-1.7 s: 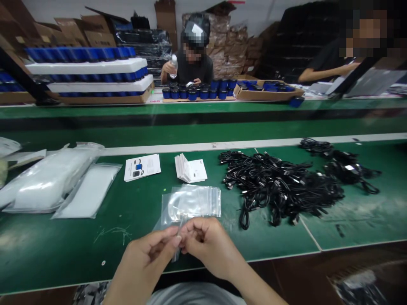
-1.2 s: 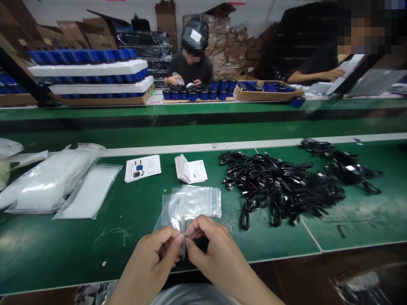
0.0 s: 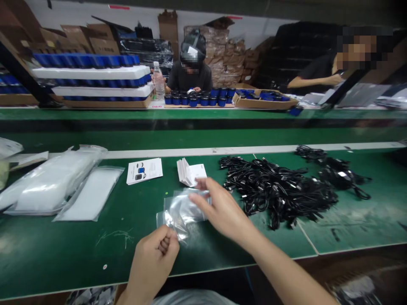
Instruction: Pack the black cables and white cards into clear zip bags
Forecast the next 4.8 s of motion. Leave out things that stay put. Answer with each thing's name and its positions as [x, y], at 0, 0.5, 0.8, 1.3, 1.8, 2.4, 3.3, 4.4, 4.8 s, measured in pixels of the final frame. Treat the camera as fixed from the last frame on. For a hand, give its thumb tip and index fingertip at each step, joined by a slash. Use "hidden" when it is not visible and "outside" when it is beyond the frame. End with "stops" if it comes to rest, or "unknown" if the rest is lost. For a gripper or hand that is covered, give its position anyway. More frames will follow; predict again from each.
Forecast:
clear zip bag: [172, 224] [171, 224] [170, 212] [156, 197] [155, 201] [167, 211] [167, 230] [177, 220] [177, 220]
white printed card: hidden [188, 172] [200, 178] [172, 251] [173, 252] [181, 233] [172, 231] [179, 218] [177, 218]
coiled black USB cable: [244, 219] [244, 219] [244, 219] [244, 219] [244, 219] [244, 219] [244, 219] [247, 220] [218, 231]
left hand: [175, 233]/[174, 251] [176, 237]/[172, 254] [167, 221]/[170, 235] [152, 210]/[154, 223] [153, 218]/[156, 228] [172, 230]/[176, 240] [181, 254]/[191, 253] [190, 237]/[192, 249] [190, 235]/[191, 247]
right hand: [190, 193]/[192, 182] [182, 164]/[186, 167] [202, 176]/[205, 185] [175, 255]/[179, 226] [188, 256]/[175, 243] [187, 241]/[178, 243] [191, 238]/[180, 240] [258, 213]/[249, 216] [226, 238]/[216, 230]

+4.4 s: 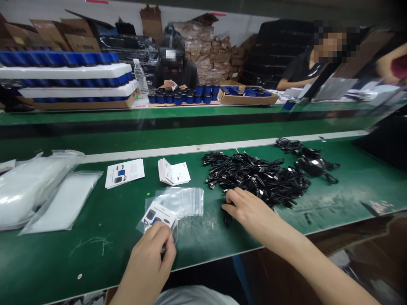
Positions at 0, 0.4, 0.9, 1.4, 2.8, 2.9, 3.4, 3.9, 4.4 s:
clear zip bag: [157, 220] [156, 220] [151, 222] [144, 242] [146, 238] [146, 237] [148, 237] [159, 229] [146, 237]
white printed card: [158, 219] [157, 219] [151, 220] [141, 241] [143, 237] [143, 236] [146, 236] [157, 227] [140, 236]
coiled black USB cable: [228, 213] [197, 228] [173, 237] [169, 250] [166, 248] [164, 248] [165, 242] [172, 241] [167, 231]
left hand: [170, 236]/[171, 248] [169, 234]/[171, 246] [162, 238]/[170, 237] [158, 256]/[165, 256] [153, 259]/[161, 259] [153, 257]/[160, 258] [157, 253]/[165, 253] [162, 250]/[170, 250] [143, 230]/[129, 210]
right hand: [237, 207]/[229, 210] [203, 233]/[194, 227] [178, 248]/[167, 228] [176, 257]/[160, 254] [172, 242]/[163, 245] [160, 296]/[157, 250] [172, 248]/[167, 263] [179, 241]/[177, 244] [169, 220]/[181, 235]

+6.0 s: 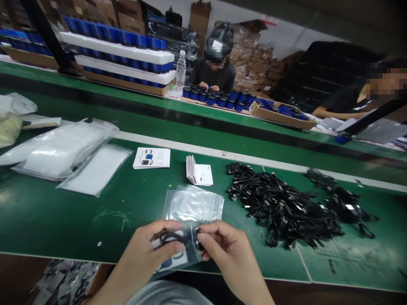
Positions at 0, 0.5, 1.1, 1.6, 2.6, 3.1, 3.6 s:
clear zip bag: [175, 247] [177, 262] [179, 265] [181, 246] [190, 243] [188, 241] [192, 241]
white printed card: [169, 254] [168, 273] [173, 277] [179, 252] [188, 247] [187, 249] [192, 246]
coiled black USB cable: [181, 240] [180, 257] [183, 264] [181, 250] [193, 246] [189, 251] [194, 244]
left hand: [181, 242]/[180, 230] [190, 232]/[178, 259] [193, 235]/[194, 247] [178, 221]/[180, 222] [190, 226]/[190, 227] [186, 229]/[188, 240] [186, 225]/[188, 232]
right hand: [197, 234]/[195, 236] [191, 246]/[193, 251] [193, 249]/[187, 258] [205, 236]/[204, 247] [204, 216]/[200, 225] [195, 232]/[188, 241] [203, 224]/[200, 233]

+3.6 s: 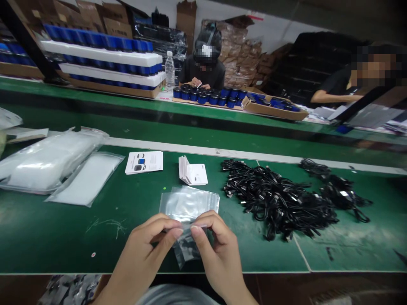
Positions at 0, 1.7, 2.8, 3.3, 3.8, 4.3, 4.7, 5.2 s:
clear zip bag: hidden [171, 230] [176, 242] [178, 218] [158, 228] [168, 223] [169, 224] [154, 202]
white printed card: hidden hidden hidden hidden hidden [187, 169] [187, 170] [177, 234]
right hand: [197, 225]/[194, 235] [183, 241]/[170, 237] [178, 234]/[173, 244] [184, 247]/[176, 239] [192, 236]/[189, 246] [184, 154]/[193, 156] [185, 161]/[186, 161] [188, 233]/[188, 251]

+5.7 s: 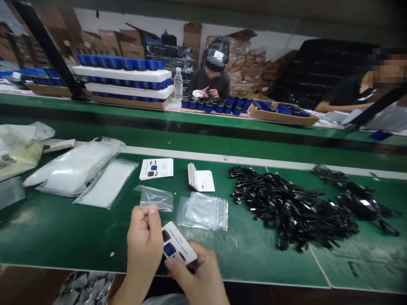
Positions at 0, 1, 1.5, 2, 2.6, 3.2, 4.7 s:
clear zip bag: [155, 201] [171, 206] [178, 227] [178, 232] [181, 229] [181, 229] [178, 223]
white printed card: [177, 245] [188, 228] [181, 229] [176, 229] [180, 226] [179, 227] [175, 218]
coiled black USB cable: hidden hidden hidden hidden [280, 178] [285, 187] [200, 241]
left hand: [154, 207]/[157, 215] [183, 233]/[184, 240] [192, 256]/[195, 265] [193, 239]/[190, 248] [194, 239]/[189, 252] [194, 239]/[189, 252] [189, 252]/[194, 253]
right hand: [168, 261]/[171, 260] [195, 240]/[186, 245] [189, 237]/[183, 230] [275, 196]/[257, 188] [284, 179]/[277, 177] [281, 187]/[270, 175] [195, 252]/[190, 253]

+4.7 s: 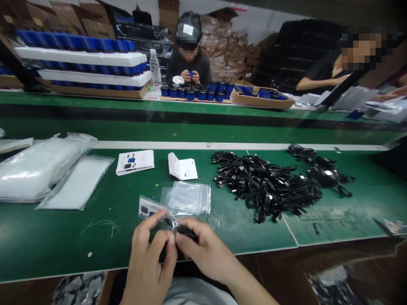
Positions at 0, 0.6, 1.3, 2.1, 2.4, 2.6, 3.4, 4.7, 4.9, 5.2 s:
clear zip bag: [157, 213] [164, 216] [169, 241] [174, 241] [176, 232] [178, 237] [178, 239] hidden hidden hidden
white printed card: [153, 210] [161, 213] [165, 242] [173, 244] [175, 236] [177, 244] [178, 243] hidden hidden hidden
coiled black USB cable: [179, 228] [170, 223] [166, 240] [173, 243] [176, 236] [177, 245] [179, 242] hidden hidden hidden
clear zip bag: hidden hidden hidden hidden hidden hidden [180, 203] [176, 210] [177, 213] [148, 238]
left hand: [169, 240]/[174, 240] [172, 242]/[178, 245] [179, 238]/[175, 232] [165, 221]/[164, 230] [167, 219]/[171, 223] [169, 227]/[176, 233] [168, 225]/[169, 236] unknown
right hand: [173, 239]/[169, 240] [176, 229]/[174, 235] [180, 240]/[180, 223] [191, 221]/[193, 229] [187, 217]/[186, 228] [174, 232]/[174, 233] [188, 225]/[190, 240] [185, 216]/[177, 210] [187, 219]/[177, 217] [170, 241]/[161, 240]

